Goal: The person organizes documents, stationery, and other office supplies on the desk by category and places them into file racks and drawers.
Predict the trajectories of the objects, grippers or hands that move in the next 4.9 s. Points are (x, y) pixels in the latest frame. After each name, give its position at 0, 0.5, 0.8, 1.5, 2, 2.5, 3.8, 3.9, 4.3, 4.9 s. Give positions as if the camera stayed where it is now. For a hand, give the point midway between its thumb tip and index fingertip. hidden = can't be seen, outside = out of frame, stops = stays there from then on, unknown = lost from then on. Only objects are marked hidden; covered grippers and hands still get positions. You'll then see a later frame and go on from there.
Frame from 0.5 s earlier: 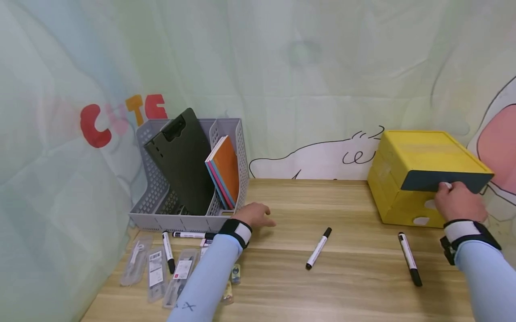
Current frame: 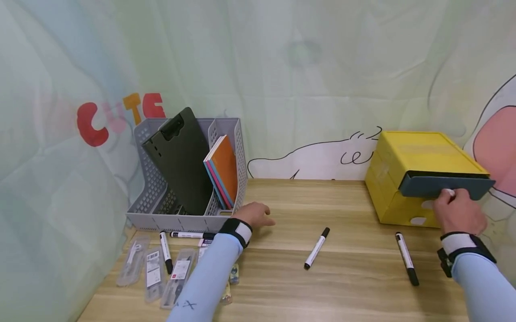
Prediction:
dark blue drawer: (446, 184) (453, 191) (458, 196) (458, 205) stops
white marker with black cap: (317, 249) (317, 249) (317, 249) (317, 249) (317, 249) (317, 249) (317, 249) (317, 249) (318, 247) (308, 236)
left hand: (262, 218) (262, 218) (263, 218) (262, 217) (261, 215) (256, 215) (283, 239) (288, 241) (299, 252) (282, 241)
right hand: (438, 196) (450, 211) (460, 219) (452, 236) (381, 220) (353, 214) (341, 218) stops

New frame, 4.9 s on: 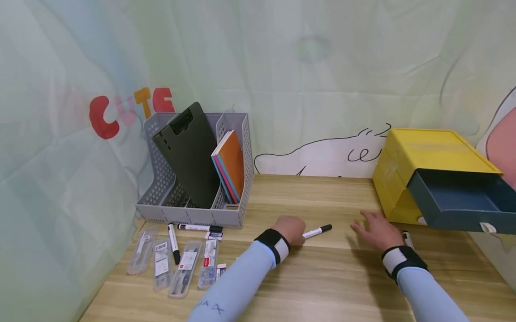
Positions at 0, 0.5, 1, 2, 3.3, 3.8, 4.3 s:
white marker with black cap: (313, 233) (318, 226) (323, 224) (359, 180) hidden hidden hidden
left hand: (287, 237) (292, 227) (298, 222) (272, 212) stops
right hand: (345, 219) (330, 214) (316, 223) (355, 189) unknown

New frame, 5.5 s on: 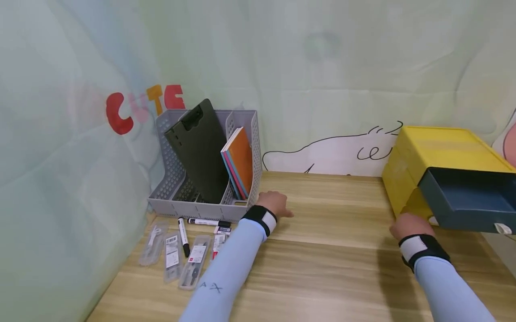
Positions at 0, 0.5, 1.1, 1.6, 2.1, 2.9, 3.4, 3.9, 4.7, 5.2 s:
white marker with black cap: hidden hidden (385, 222) (377, 206) (377, 193) hidden hidden hidden hidden hidden
left hand: (278, 211) (278, 212) (278, 213) (278, 212) (279, 212) (280, 212) (277, 214) (274, 204) (257, 173) (229, 186)

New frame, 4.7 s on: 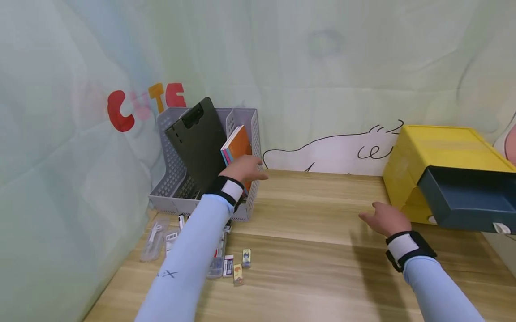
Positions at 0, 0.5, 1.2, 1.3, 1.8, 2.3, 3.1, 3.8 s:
white marker with black cap: (210, 221) (210, 221) (210, 221) (210, 221) (220, 223) (261, 219) (318, 218) (323, 217)
left hand: (257, 171) (228, 184) (197, 220) (198, 219) (206, 216) (245, 213) (300, 212) (303, 210)
right hand: (357, 211) (359, 215) (355, 221) (354, 222) (353, 227) (347, 225) (314, 213) (318, 219)

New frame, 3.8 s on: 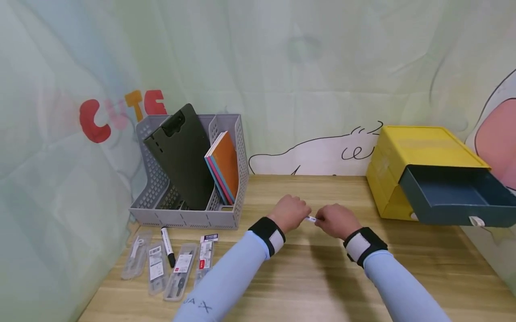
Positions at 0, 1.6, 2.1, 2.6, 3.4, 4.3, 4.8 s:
white marker with black cap: (311, 219) hidden hidden hidden (423, 188) stops
left hand: (291, 213) (266, 202) (264, 207) (263, 205) (256, 202) (230, 194) (180, 214)

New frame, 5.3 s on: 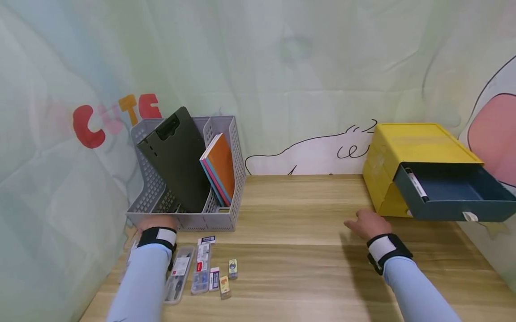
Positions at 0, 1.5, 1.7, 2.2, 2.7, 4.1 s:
white marker with black cap: hidden (177, 243) (197, 231) (247, 200) (283, 204) (340, 176)
left hand: (158, 227) (173, 221) (193, 209) (241, 190) (275, 198) (260, 203)
right hand: (342, 219) (341, 223) (340, 223) (337, 222) (306, 206) (333, 189)

